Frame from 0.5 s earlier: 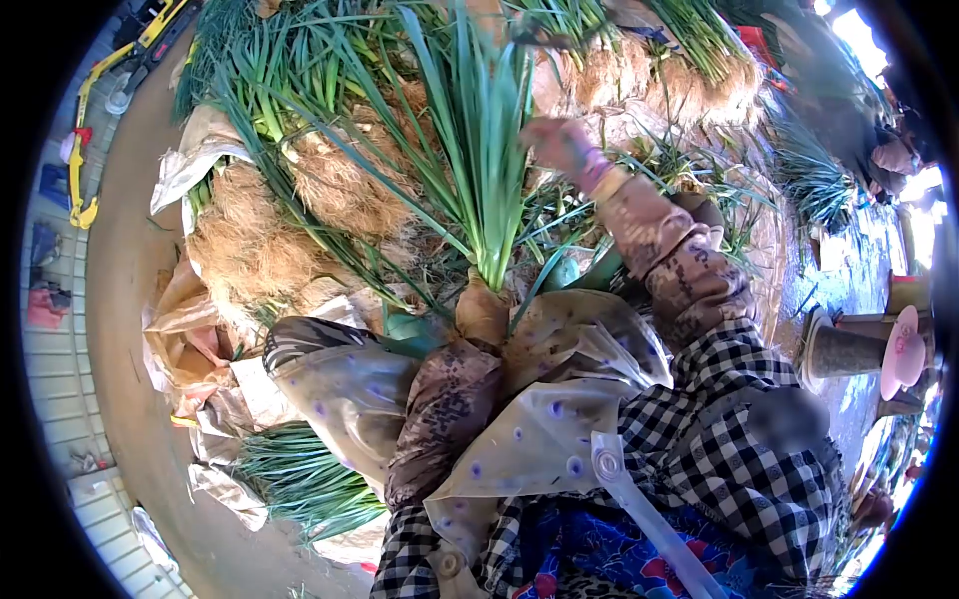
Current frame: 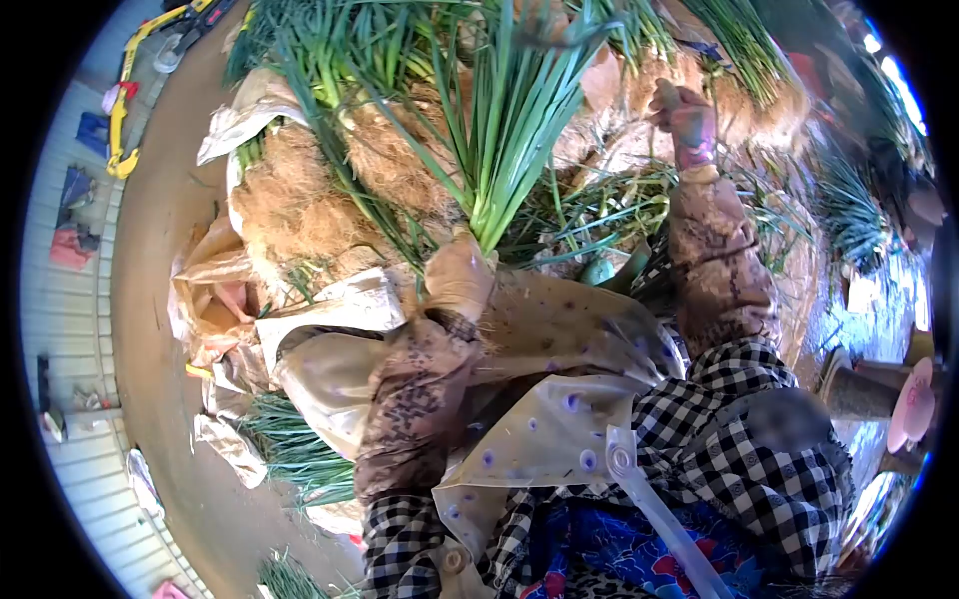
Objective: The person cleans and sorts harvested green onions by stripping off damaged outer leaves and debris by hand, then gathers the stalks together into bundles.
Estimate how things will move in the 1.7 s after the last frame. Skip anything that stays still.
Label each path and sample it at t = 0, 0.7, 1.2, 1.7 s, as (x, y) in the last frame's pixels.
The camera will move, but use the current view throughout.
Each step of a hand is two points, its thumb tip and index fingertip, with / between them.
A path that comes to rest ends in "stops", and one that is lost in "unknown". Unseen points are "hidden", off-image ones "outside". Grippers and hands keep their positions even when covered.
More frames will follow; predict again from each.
bunch of green onions: (498, 172) (496, 178) (444, 175) (374, 230)
long green onion leaf: (412, 141) (371, 162) (655, 85) hidden
left hand: (492, 254)/(467, 252) (460, 279)/(452, 273) (363, 231)/(359, 213) (274, 286)/(261, 274)
right hand: (658, 88)/(653, 86) (444, 248)/(442, 236) (572, 127)/(554, 99) (491, 345)/(484, 331)

